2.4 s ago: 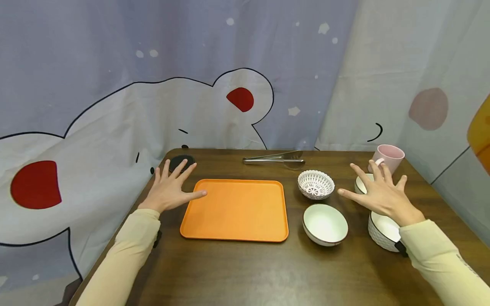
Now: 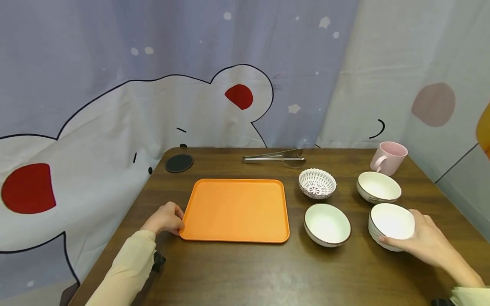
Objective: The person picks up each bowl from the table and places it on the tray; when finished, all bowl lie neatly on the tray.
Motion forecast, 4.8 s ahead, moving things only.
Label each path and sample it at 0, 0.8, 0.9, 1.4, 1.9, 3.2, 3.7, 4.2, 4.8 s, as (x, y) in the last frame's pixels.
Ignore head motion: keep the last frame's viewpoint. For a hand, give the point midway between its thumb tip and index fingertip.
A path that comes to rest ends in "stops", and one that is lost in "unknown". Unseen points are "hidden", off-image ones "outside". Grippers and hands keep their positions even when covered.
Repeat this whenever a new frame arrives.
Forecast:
white textured bowl with black rim: (391, 226) (382, 211) (380, 208) (368, 201) (357, 197) (326, 189) (313, 187) (304, 187) (286, 185)
right hand: (388, 224) (379, 209) (376, 206) (364, 197) (352, 194) (326, 186) (311, 185) (303, 184) (284, 184)

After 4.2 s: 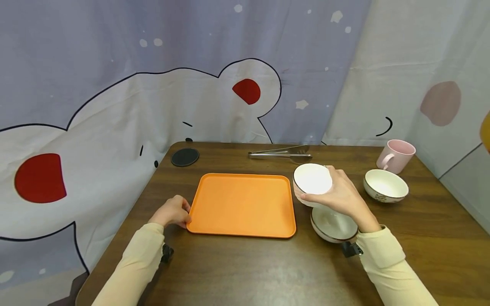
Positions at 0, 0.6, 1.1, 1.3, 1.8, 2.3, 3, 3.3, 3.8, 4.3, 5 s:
white textured bowl with black rim: (312, 184) (295, 181) (279, 180) (273, 181) (257, 183) (247, 183) (233, 181) (230, 180) (225, 177) (222, 177) (220, 179)
right hand: (310, 180) (292, 180) (277, 178) (271, 178) (256, 181) (245, 181) (233, 178) (230, 176) (225, 174) (222, 174) (220, 175)

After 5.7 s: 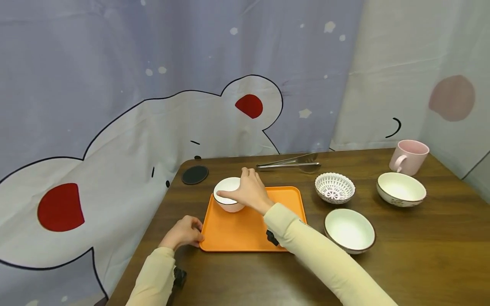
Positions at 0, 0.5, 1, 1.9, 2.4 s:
right hand: (229, 180) (235, 175) (252, 170) (285, 166) (304, 161)

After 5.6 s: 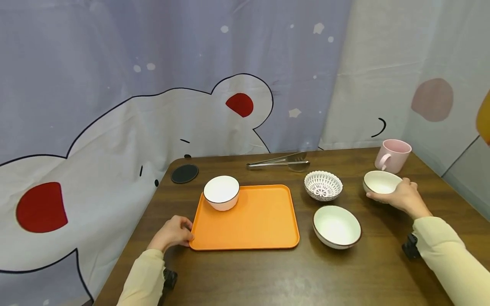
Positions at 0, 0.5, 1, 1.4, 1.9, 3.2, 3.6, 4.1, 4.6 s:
cream bowl with floral pattern: (383, 186) (383, 183) (378, 179) (370, 176) (359, 176) (331, 176) (319, 178) (307, 182) (297, 187)
right hand: (382, 187) (382, 185) (375, 181) (369, 178) (359, 176) (330, 177) (319, 179) (308, 184) (298, 189)

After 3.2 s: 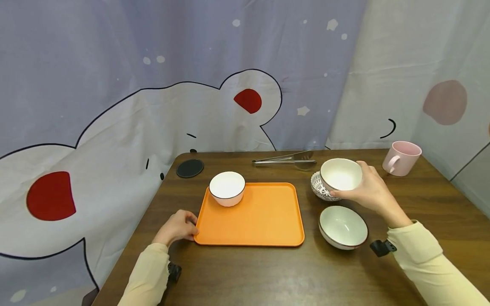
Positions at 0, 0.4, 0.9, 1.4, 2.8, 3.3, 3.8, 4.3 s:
cream bowl with floral pattern: (341, 177) (330, 178) (318, 182) (307, 186) (285, 192) (279, 191) (274, 189) (273, 187)
right hand: (338, 177) (327, 179) (315, 183) (305, 188) (284, 192) (279, 191) (274, 189) (271, 186)

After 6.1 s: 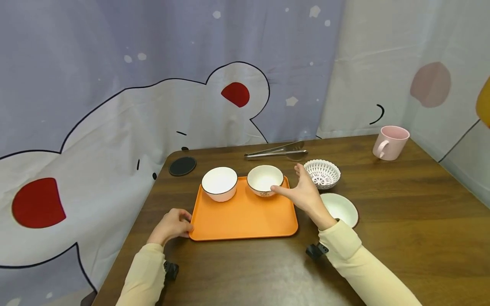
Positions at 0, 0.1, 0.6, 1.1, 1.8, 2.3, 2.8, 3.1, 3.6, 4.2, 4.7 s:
pale green bowl with dark rim: (339, 211) (339, 211) (339, 211) (339, 211) (339, 211) (339, 211) (331, 211) (332, 210) (327, 208) (311, 204) (299, 204)
right hand: (283, 174) (284, 174) (295, 180) (310, 184) (330, 199) (332, 211) (329, 213) (329, 214) (324, 211) (310, 206) (299, 205)

